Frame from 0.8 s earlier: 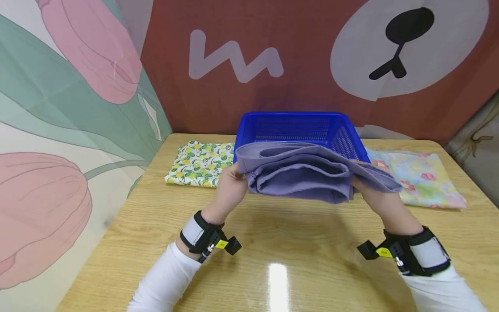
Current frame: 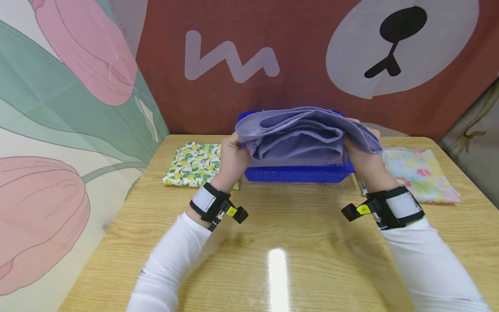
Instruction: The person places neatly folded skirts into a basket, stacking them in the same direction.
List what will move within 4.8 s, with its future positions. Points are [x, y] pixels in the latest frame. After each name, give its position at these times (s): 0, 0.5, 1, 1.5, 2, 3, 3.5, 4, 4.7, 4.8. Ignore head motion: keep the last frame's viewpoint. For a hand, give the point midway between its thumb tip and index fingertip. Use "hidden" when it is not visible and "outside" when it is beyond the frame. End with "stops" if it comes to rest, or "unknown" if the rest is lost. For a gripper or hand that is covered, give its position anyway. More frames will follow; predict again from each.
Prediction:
folded purple skirt: [301, 136] [299, 143] [298, 139] [297, 139] [294, 140] [291, 148] stops
left hand: [257, 138] [259, 148] [264, 147] [264, 147] [265, 143] [270, 148] [269, 138] [268, 146] [266, 167] [265, 169]
right hand: [342, 126] [336, 138] [329, 141] [325, 142] [321, 151] [322, 152] [324, 141] [328, 147] [324, 173] [325, 175]

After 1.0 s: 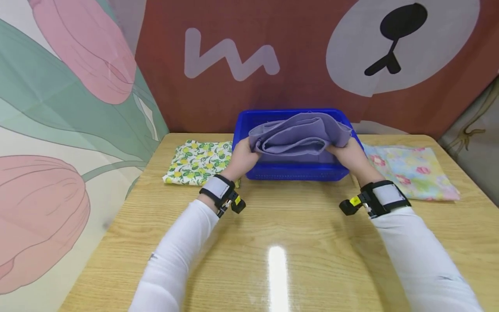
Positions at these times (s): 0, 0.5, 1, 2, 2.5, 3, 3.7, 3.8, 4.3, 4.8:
folded purple skirt: [298, 138] [297, 138] [294, 139] [291, 146] stops
left hand: [264, 146] [264, 145] [265, 142] [270, 147] [269, 137] [268, 145] [266, 166] [265, 168] [263, 175] [272, 203]
right hand: [329, 139] [325, 141] [321, 149] [322, 150] [324, 139] [328, 146] [324, 171] [325, 173] [333, 183] [340, 201]

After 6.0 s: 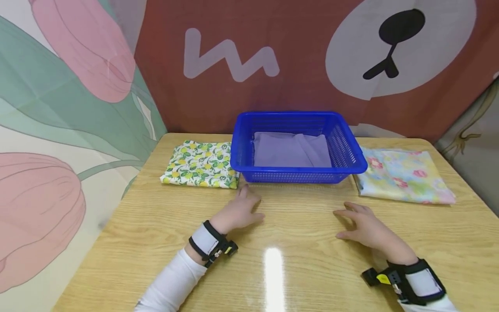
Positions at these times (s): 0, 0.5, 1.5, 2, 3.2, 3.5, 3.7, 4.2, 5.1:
folded lemon-print skirt: [202, 165] [202, 165] [202, 164] [201, 169] [202, 202] [206, 209] [209, 214] [219, 220] [254, 225]
left hand: [264, 207] [231, 180] [217, 166] [213, 174] [213, 207] [219, 216] [224, 221] [239, 227] [276, 234]

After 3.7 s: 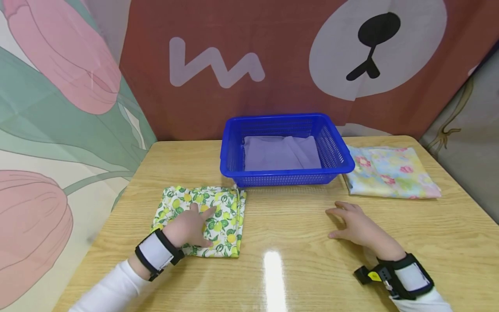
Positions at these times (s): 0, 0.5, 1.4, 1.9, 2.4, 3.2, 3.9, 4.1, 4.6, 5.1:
folded lemon-print skirt: [200, 220] [210, 226] [246, 229] [265, 228] [280, 227] [286, 225] [287, 224] [287, 223] [286, 222] [291, 224]
left hand: [216, 227] [231, 233] [268, 237] [289, 235] [303, 235] [296, 218] [252, 201] [249, 195] [255, 201] [265, 206]

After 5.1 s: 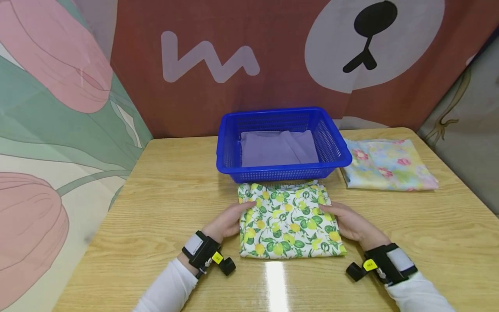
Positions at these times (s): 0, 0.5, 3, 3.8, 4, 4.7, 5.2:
folded lemon-print skirt: [288, 220] [292, 222] [284, 170] [286, 136] [286, 135] [281, 135] hidden
left hand: [262, 202] [268, 206] [249, 172] [245, 136] stops
right hand: [316, 204] [318, 204] [323, 163] [323, 125] [322, 126] [314, 129] unknown

